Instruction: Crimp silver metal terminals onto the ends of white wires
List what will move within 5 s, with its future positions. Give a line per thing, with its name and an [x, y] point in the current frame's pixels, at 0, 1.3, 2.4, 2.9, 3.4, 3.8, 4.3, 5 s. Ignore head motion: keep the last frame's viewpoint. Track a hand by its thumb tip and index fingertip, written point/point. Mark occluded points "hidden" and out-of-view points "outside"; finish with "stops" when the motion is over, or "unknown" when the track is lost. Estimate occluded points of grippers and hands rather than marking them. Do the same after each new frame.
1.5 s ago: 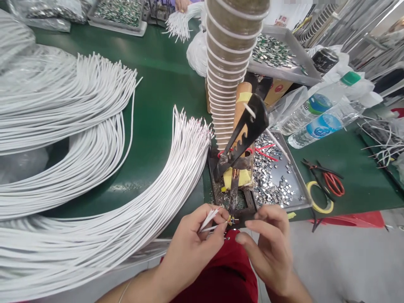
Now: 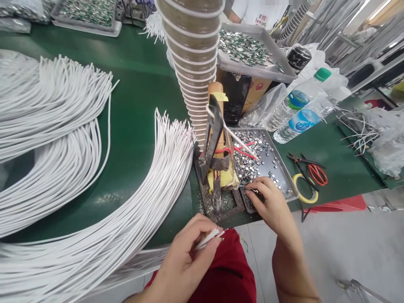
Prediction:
small bunch of white wires: [208, 238] [193, 221] [214, 239] [219, 242] [214, 239] [207, 238] [199, 234] [192, 230]
silver metal terminal: [246, 188] [225, 217] hidden hidden hidden hidden hidden hidden
silver metal terminal: hidden hidden hidden hidden hidden [251, 184] [224, 222] [222, 219]
left hand: [214, 238]/[221, 243] [217, 221]/[207, 229] [222, 237]/[225, 251] [221, 241]/[231, 256] [221, 235]/[226, 253] [217, 232]/[216, 239] [217, 229]/[213, 241] [214, 223]/[208, 230]
right hand: [248, 189]/[246, 190] [234, 224]/[227, 227] [233, 232]/[227, 232] [233, 236]/[231, 241] [251, 191]/[244, 189] [253, 191]/[247, 189] [235, 226]/[226, 228] [232, 225]/[226, 227]

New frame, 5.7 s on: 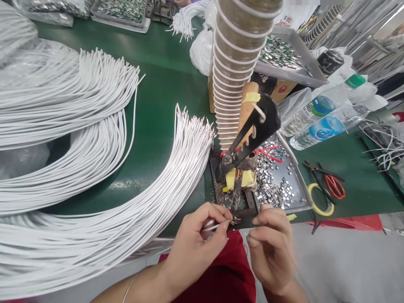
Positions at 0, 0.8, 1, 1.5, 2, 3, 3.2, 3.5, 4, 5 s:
small bunch of white wires: [211, 226] [233, 238] [233, 243] [229, 231] [217, 234] [211, 221] stops
silver metal terminal: hidden hidden hidden hidden [250, 220] [238, 217] stops
left hand: [227, 223]/[225, 232] [227, 237]/[237, 254] [231, 241]/[237, 264] [227, 233]/[237, 237] [229, 230]/[232, 240] [234, 217]/[224, 224] [233, 216]/[225, 222] [230, 222]/[223, 224] stops
right hand: [252, 232]/[250, 234] [241, 234]/[238, 236] [240, 243]/[235, 245] [263, 187]/[258, 186] [256, 218]/[253, 215] [248, 224]/[242, 227] [246, 224]/[240, 226] [240, 225]/[235, 224] [244, 224]/[240, 226] [241, 225]/[238, 224]

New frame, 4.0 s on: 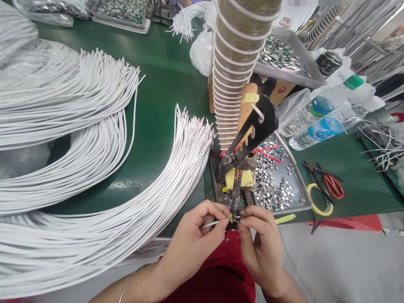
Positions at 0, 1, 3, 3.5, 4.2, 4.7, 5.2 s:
small bunch of white wires: [211, 224] [211, 223] [197, 287] [197, 287] [197, 287] hidden hidden
thick bunch of white wires: hidden hidden hidden hidden [168, 181] [240, 255] [233, 246]
left hand: [229, 224]/[223, 227] [229, 222]/[223, 226] [208, 217]/[219, 213] [170, 189]/[183, 169] [168, 218]/[174, 218] [250, 270]/[252, 264] [238, 253]/[240, 257]

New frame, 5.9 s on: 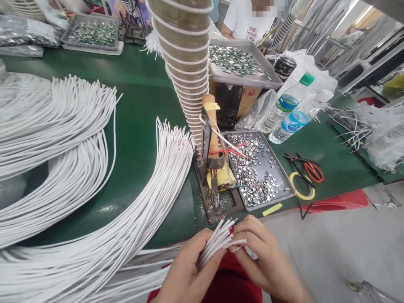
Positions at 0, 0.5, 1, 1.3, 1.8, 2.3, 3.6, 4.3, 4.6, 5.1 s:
thick bunch of white wires: [218, 241] [213, 240] [201, 227] [199, 221] [199, 219] [193, 213] [214, 235] [218, 238] [217, 242] [220, 243]
left hand: [223, 248]/[227, 253] [222, 247]/[225, 245] [216, 235]/[215, 241] [214, 229]/[213, 237] [214, 227]/[213, 233] [213, 219]/[209, 228] [222, 247]/[231, 242] [221, 246]/[227, 253] [224, 249]/[230, 256] [220, 245]/[230, 249]
right hand: [235, 245]/[229, 250] [237, 230]/[231, 231] [252, 190]/[248, 191] [237, 219]/[229, 220] [235, 223]/[224, 221] [232, 221]/[225, 222] [224, 245]/[215, 244] [231, 244]/[230, 247] [230, 247]/[228, 247] [235, 235]/[230, 235]

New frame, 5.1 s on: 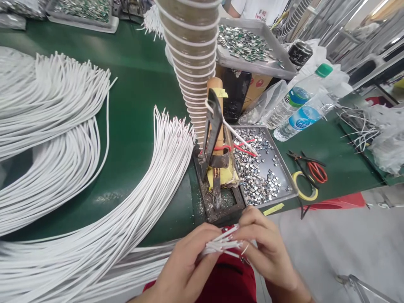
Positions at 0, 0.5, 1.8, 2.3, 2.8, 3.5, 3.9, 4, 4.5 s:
thick bunch of white wires: [220, 244] [210, 237] [201, 210] [198, 209] [203, 219] [213, 236] [212, 239] [216, 241] [219, 246]
silver metal terminal: hidden [246, 178] [225, 215] [223, 215] hidden hidden hidden hidden hidden
left hand: [219, 246]/[230, 251] [217, 238]/[218, 257] [217, 219]/[215, 220] [213, 217]/[211, 220] [215, 227]/[215, 230] [216, 253]/[232, 242] [212, 246]/[222, 251] [210, 247]/[218, 254] [209, 243]/[218, 258]
right hand: [237, 237]/[231, 237] [251, 179]/[248, 179] [235, 224]/[230, 226] [231, 222]/[225, 225] [235, 225]/[232, 228] [226, 246]/[212, 249] [231, 239]/[225, 238] [230, 244]/[225, 244] [235, 243]/[227, 236]

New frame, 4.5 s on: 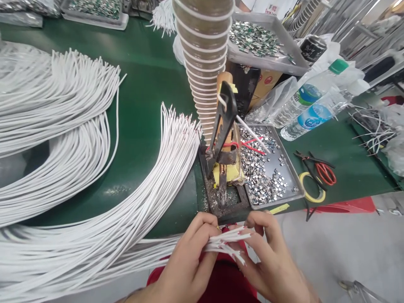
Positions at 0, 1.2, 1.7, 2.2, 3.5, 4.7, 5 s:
thick bunch of white wires: [222, 242] [205, 224] [206, 217] [200, 209] [216, 228] [205, 223] [205, 212]
silver metal terminal: hidden [256, 176] [226, 218] [228, 213] hidden hidden hidden
left hand: [212, 239]/[221, 253] [217, 229]/[216, 238] [221, 225]/[217, 232] [218, 216]/[216, 221] [224, 233]/[228, 237] [222, 227]/[218, 232] [221, 220]/[217, 228]
right hand: [239, 240]/[231, 233] [260, 180]/[254, 180] [234, 222]/[227, 221] [237, 219]/[231, 221] [232, 228]/[227, 229] [258, 179]/[256, 179] [241, 213]/[237, 214]

